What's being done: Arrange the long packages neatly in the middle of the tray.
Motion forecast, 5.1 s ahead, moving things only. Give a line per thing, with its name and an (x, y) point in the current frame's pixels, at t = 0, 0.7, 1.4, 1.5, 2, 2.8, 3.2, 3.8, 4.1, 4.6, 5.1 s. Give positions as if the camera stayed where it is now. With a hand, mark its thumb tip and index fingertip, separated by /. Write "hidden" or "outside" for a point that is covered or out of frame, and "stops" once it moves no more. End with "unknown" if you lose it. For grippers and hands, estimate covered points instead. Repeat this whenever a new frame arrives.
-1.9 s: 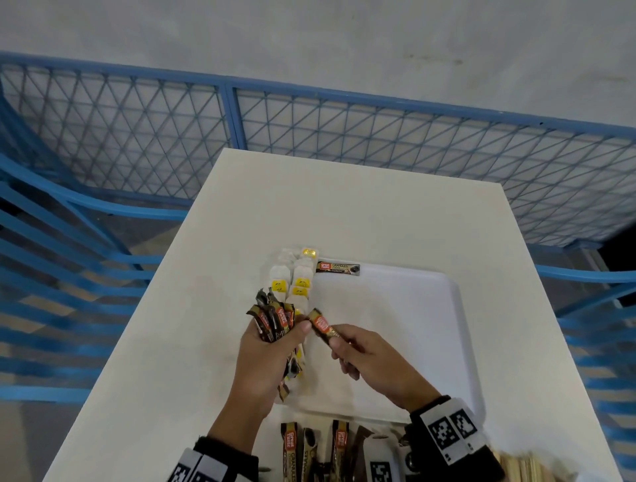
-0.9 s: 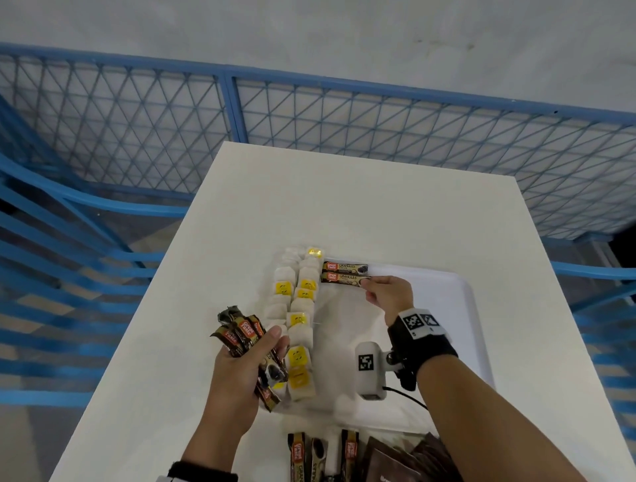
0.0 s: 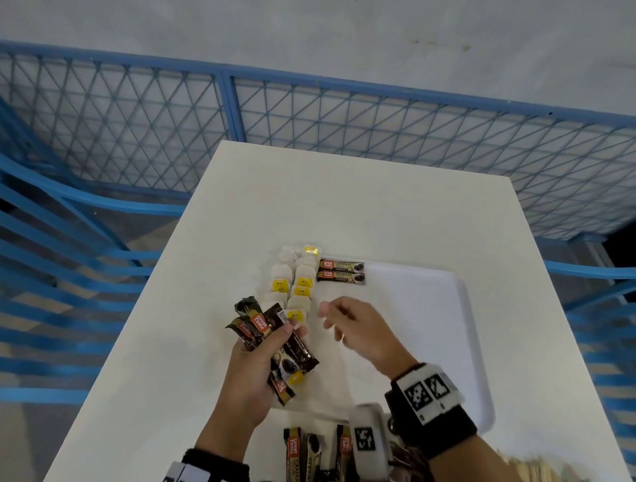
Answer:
black and gold coffee stick: hidden (317, 340) (347, 294) (347, 290) (336, 287) stops
black and gold coffee stick: hidden hidden hidden hidden hidden hidden (330, 338) (331, 359) (323, 377) (331, 351) (317, 354)
large bunch of coffee sticks: (272, 343) (262, 353) (245, 363) (243, 363) (251, 360) (277, 355) (269, 369) (274, 377) (273, 378) (274, 372) (264, 366)
left hand: (291, 325)/(294, 314) (289, 333)/(286, 333) (266, 337)/(266, 340) (264, 337)/(265, 339) (273, 336)/(275, 338) (304, 353)/(303, 354) (300, 353)/(299, 356) (309, 378)/(310, 356) (301, 384)/(308, 362) (303, 369)/(304, 361) (290, 356)/(291, 350)
right hand: (320, 302)/(320, 317) (340, 345)/(325, 338) (368, 299)/(370, 294) (366, 294)/(371, 293) (353, 286)/(360, 290) (314, 304)/(312, 309) (325, 325)/(326, 317) (335, 369)/(320, 360) (346, 348)/(341, 339) (323, 359)/(321, 362) (337, 358)/(334, 351)

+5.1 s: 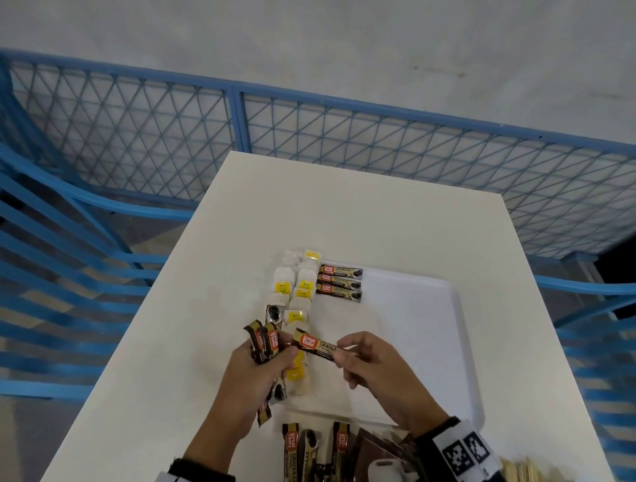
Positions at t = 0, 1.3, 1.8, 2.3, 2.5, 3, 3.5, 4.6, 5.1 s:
black and gold coffee stick: (318, 346) (336, 301) stops
black and gold coffee stick: hidden hidden (296, 348) (320, 342) (323, 342) (344, 317) (333, 312) stops
large bunch of coffee sticks: (267, 358) (263, 361) (277, 358) (275, 366) (276, 367) (266, 366) (269, 362) (269, 392) (262, 385)
left hand: (292, 349)/(293, 344) (272, 329)/(277, 334) (292, 334)/(294, 327) (292, 335)/(302, 349) (295, 338)/(303, 348) (284, 351)/(283, 349) (279, 359)/(281, 348) (284, 354)/(296, 360) (286, 349)/(289, 354)
right hand: (337, 353)/(333, 347) (357, 299)/(368, 297) (303, 359)/(310, 356) (336, 346)/(327, 339) (343, 343)/(337, 339) (364, 325)/(366, 324) (352, 313)/(361, 313) (331, 349)/(335, 346) (339, 355)/(336, 354)

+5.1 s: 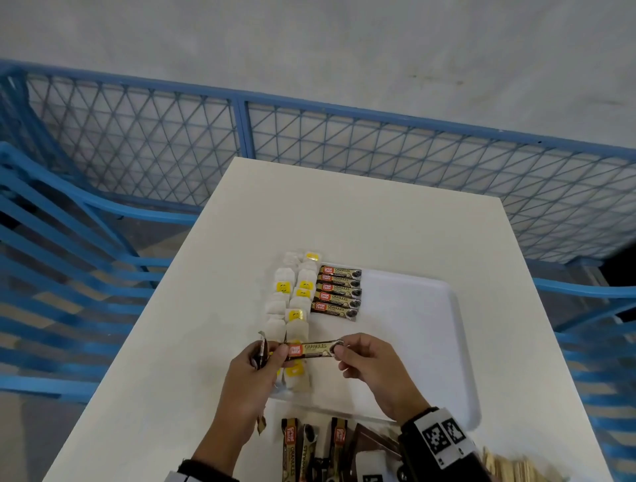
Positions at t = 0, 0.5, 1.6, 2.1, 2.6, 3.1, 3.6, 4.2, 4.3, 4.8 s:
black and gold coffee stick: (313, 350) (334, 323) stops
black and gold coffee stick: hidden hidden (314, 341) (335, 336) stops
black and gold coffee stick: hidden hidden (270, 406) (264, 403) (294, 369) (321, 360) (311, 381) (335, 350) (333, 351) (330, 347)
left hand: (285, 344)/(288, 349) (265, 357)/(271, 346) (280, 351)/(297, 350) (259, 362)/(281, 350) (270, 363)/(289, 349) (301, 378)/(307, 368) (293, 366)/(296, 367) (302, 424)/(281, 423) (315, 435)/(283, 428) (314, 443)/(285, 421)
right hand: (336, 350)/(333, 349) (354, 327)/(355, 332) (337, 356)/(334, 356) (357, 336)/(355, 335) (351, 326)/(358, 327) (325, 354)/(325, 357) (311, 384)/(310, 368) (358, 352)/(360, 351) (354, 351)/(359, 351) (353, 344)/(360, 348)

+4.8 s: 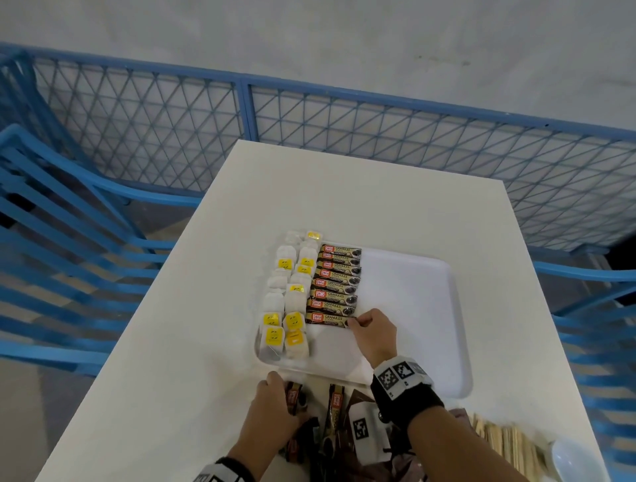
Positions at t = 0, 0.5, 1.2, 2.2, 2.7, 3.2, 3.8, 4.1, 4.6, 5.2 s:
black and gold coffee stick: (335, 411) (333, 425) (344, 372) (319, 369) (333, 333) stops
black and gold coffee stick: hidden hidden hidden hidden hidden hidden (307, 351) (309, 357) (335, 345) (331, 345)
small bunch of coffee sticks: (297, 415) (279, 416) (302, 443) (270, 413) (269, 401) (280, 385) (274, 374) (274, 373) (266, 375) (275, 369)
left hand: (313, 406)/(286, 386) (288, 404)/(278, 398) (318, 436)/(294, 418) (290, 360)/(287, 382) (281, 376)/(283, 365) (288, 366)/(291, 346) (290, 361)/(293, 340) (288, 355)/(293, 341) (275, 358)/(278, 346) (287, 353)/(288, 343)
right hand: (351, 317)/(358, 322) (330, 380)/(351, 388) (334, 354)/(343, 358) (339, 372)/(330, 361) (353, 336)/(358, 333) (344, 322)/(353, 324) (326, 349)/(324, 352) (326, 356)/(326, 353) (355, 349)/(358, 345) (346, 342)/(356, 336)

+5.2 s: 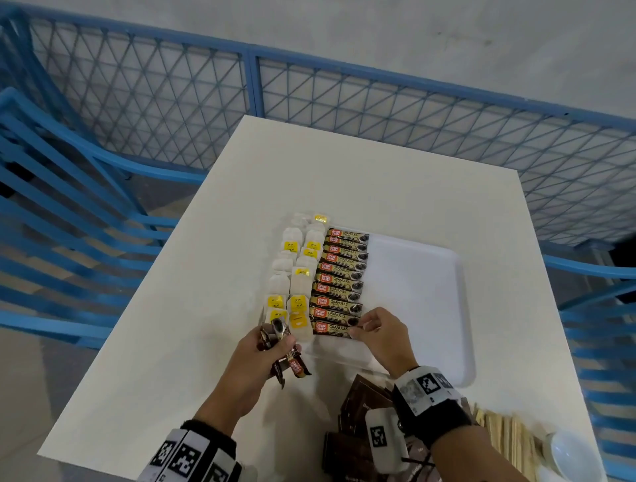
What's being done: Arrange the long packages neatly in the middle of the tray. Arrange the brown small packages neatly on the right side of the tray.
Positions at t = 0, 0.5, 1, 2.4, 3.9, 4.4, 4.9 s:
black and gold coffee stick: hidden (306, 341) (316, 358) (332, 338) stops
black and gold coffee stick: hidden hidden (291, 331) (311, 343) (338, 353) (332, 351) (332, 351)
stack of brown sugar packets: (364, 402) (364, 402) (364, 402) (364, 402) (364, 402) (367, 406) (338, 402)
left hand: (292, 336)/(293, 326) (301, 327)/(298, 317) (318, 339)/(313, 331) (297, 340)/(301, 329) (346, 362)/(349, 351) (368, 422)/(379, 381) (343, 399)/(347, 381)
right hand: (350, 327)/(361, 322) (317, 345)/(320, 343) (331, 344)/(331, 346) (347, 329)/(350, 326) (380, 345)/(386, 350) (398, 402)/(397, 377) (411, 389)/(414, 394)

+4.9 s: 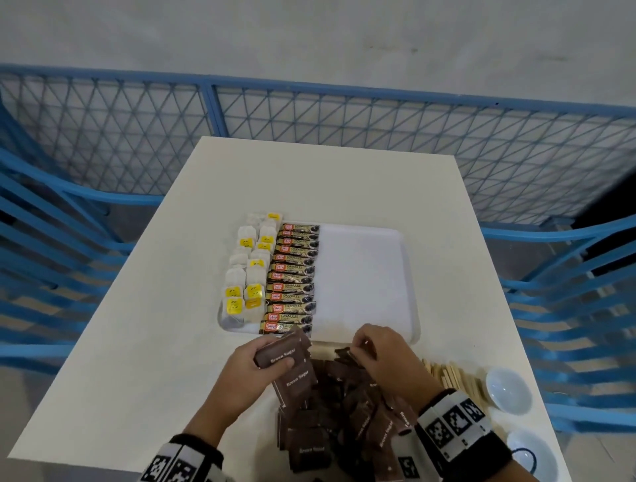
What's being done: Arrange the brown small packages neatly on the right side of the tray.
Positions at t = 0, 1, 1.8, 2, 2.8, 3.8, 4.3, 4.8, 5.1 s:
stack of brown sugar packets: (288, 368) (250, 355) (239, 378) (248, 375) (247, 363) (273, 335) (291, 324) (296, 309) (304, 305)
handful of brown sugar packets: (307, 437) (307, 437) (299, 404) (301, 399) (296, 384) (287, 361) hidden hidden hidden
left hand: (290, 362)/(292, 344) (263, 328)/(282, 333) (249, 377)/(260, 360) (256, 375)/(269, 358) (257, 362)/(266, 341) (285, 320)/(291, 312) (299, 304)/(293, 297) (291, 284)/(282, 271) (285, 274)/(288, 267)
right hand: (352, 346)/(354, 349) (272, 333)/(274, 332) (308, 438)/(314, 362) (312, 426)/(318, 369) (310, 386)/(306, 369) (280, 329)/(292, 289) (314, 286)/(284, 292) (308, 286)/(295, 276) (313, 296)/(306, 276)

